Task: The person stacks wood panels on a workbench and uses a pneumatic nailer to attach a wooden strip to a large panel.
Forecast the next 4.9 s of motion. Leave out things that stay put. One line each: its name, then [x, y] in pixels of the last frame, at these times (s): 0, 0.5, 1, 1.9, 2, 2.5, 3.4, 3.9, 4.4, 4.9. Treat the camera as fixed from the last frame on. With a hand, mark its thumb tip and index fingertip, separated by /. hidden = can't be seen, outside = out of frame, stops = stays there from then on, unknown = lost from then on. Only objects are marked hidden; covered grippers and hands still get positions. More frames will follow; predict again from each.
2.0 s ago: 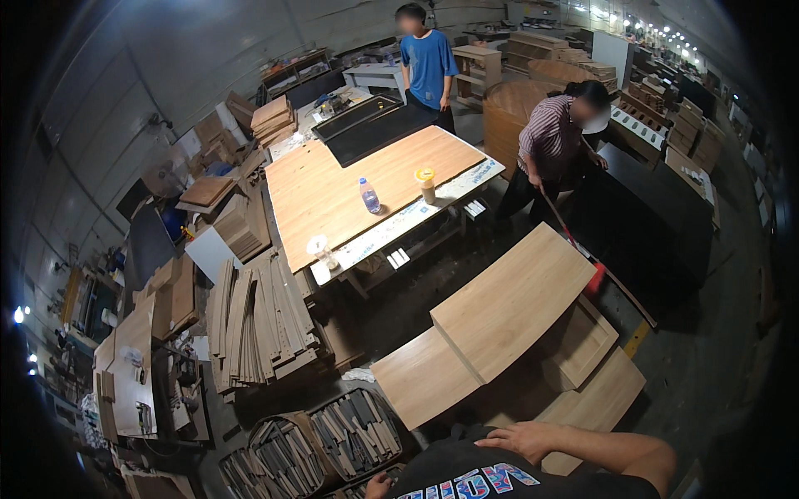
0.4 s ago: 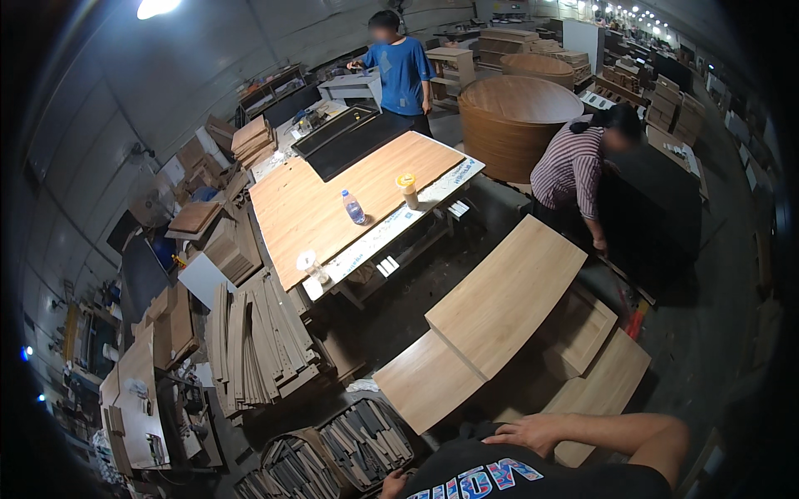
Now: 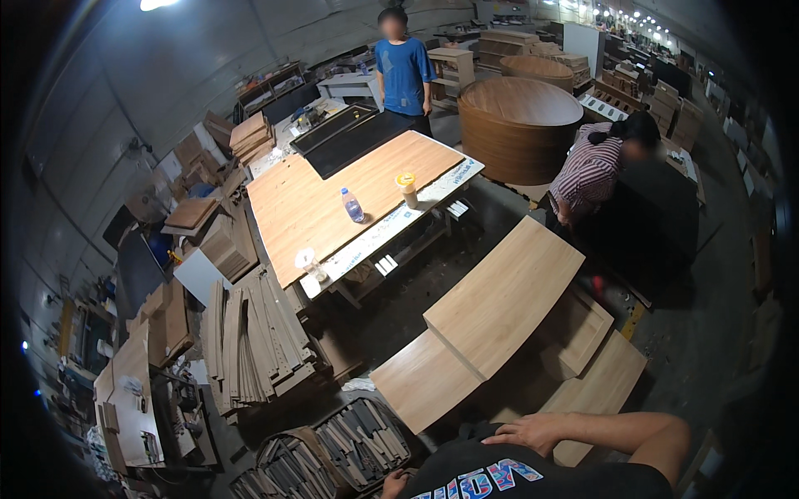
left hand: [412, 472]/[409, 468] [411, 475]/[413, 472] [410, 481]/[410, 478] [434, 466]/[428, 462] [437, 468]/[430, 464] [435, 471]/[427, 466] [433, 480]/[425, 474] [475, 484]/[467, 483] [555, 482]/[551, 483] outside
right hand: [529, 464]/[484, 441] [531, 465]/[483, 446] [532, 469]/[481, 451] [550, 414]/[498, 407] [551, 411]/[499, 404] [550, 409]/[496, 403] [546, 411]/[491, 410] [561, 391]/[507, 415] [529, 417]/[498, 451] outside

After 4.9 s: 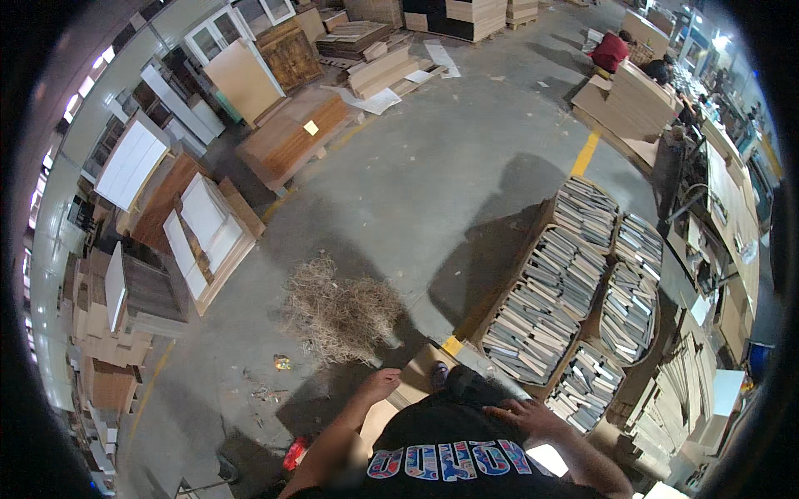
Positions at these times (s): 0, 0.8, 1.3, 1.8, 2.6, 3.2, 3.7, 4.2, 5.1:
left hand: [400, 379]/[401, 375] [436, 193]/[441, 196] [490, 111]/[499, 113] [514, 111]/[513, 114] [646, 116]/[644, 117] [695, 185]/[695, 190] [727, 218]/[727, 222] [735, 246]/[734, 247] [751, 299]/[751, 295]
right hand: [510, 451]/[487, 409] [486, 154]/[480, 137] [519, 117]/[527, 113] [573, 93]/[580, 94] [639, 138]/[645, 147] [690, 188]/[694, 196] [710, 227]/[711, 234] [723, 295]/[723, 300] [718, 368]/[715, 372]

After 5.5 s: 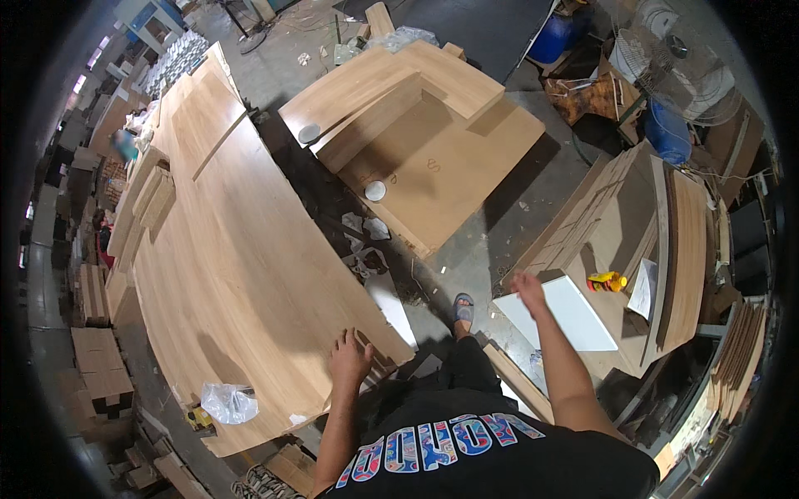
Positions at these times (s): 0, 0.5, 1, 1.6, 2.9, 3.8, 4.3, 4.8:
stack of light wood panels: [454, 79] [454, 79] [454, 79] [454, 79] [455, 82] [465, 86] [480, 74] [471, 91]
left hand: [368, 344]/[349, 327] [436, 289]/[423, 276] [444, 174]/[434, 170] [446, 97]/[438, 102] [476, 122]/[473, 129] [476, 123]/[482, 138] [508, 130]/[511, 142] [488, 128]/[487, 148]
right hand: [514, 277]/[513, 275] [521, 292]/[519, 279] [536, 190]/[536, 189] [569, 127]/[569, 133] [504, 93]/[505, 94] [512, 88]/[521, 100] [545, 96]/[558, 114] [537, 135]/[541, 154]

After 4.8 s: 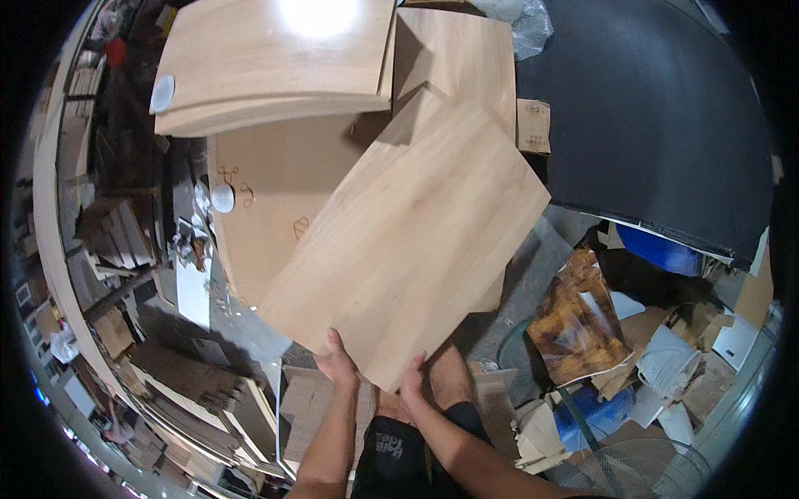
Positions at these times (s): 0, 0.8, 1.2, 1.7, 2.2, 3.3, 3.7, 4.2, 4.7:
stack of light wood panels: [406, 235] [367, 232] [352, 227] [338, 256] [310, 358] [171, 441] [128, 382] [118, 341] [101, 350]
left hand: [331, 330]/[316, 331] [289, 296]/[294, 294] [286, 299]/[300, 294] [279, 317]/[298, 319] [267, 399]/[288, 402] [215, 497]/[230, 477] [194, 452]/[200, 436] [186, 414]/[191, 399] [177, 417]/[189, 404]
right hand: [419, 351]/[408, 355] [486, 180]/[500, 174] [458, 160]/[475, 150] [455, 158]/[476, 159] [460, 204]/[475, 205] [42, 246]/[59, 207] [49, 215]/[63, 187] [62, 223]/[71, 199] [62, 228]/[61, 225]

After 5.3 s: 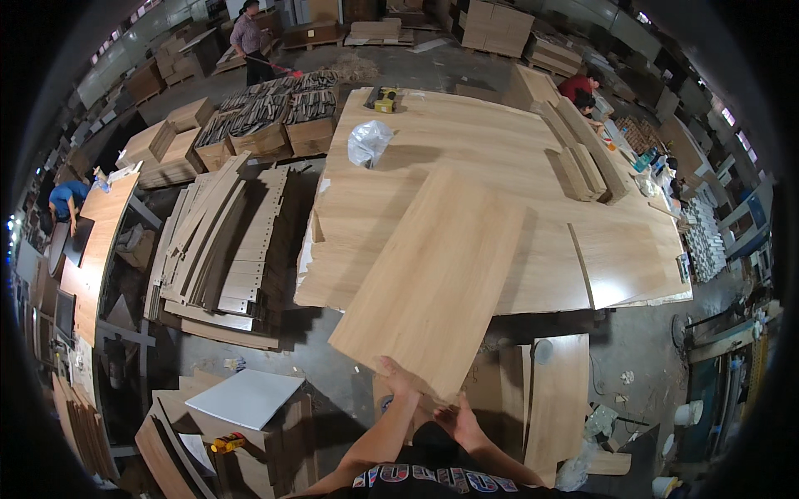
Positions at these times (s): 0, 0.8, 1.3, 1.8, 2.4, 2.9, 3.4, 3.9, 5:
stack of light wood panels: [437, 274] [447, 222] [450, 216] [453, 199] [457, 202] [457, 202] [457, 202] hidden hidden
left hand: [380, 356]/[383, 358] [413, 301]/[410, 322] [417, 292]/[412, 305] [428, 268]/[428, 285] [418, 248]/[418, 267] [442, 400]/[430, 402] [481, 423]/[477, 416] [463, 469]/[456, 463] [456, 470]/[446, 467]
right hand: [460, 393]/[446, 403] [470, 324]/[465, 327] [470, 318]/[464, 324] [477, 301]/[477, 300] [481, 482]/[488, 478] outside outside outside outside

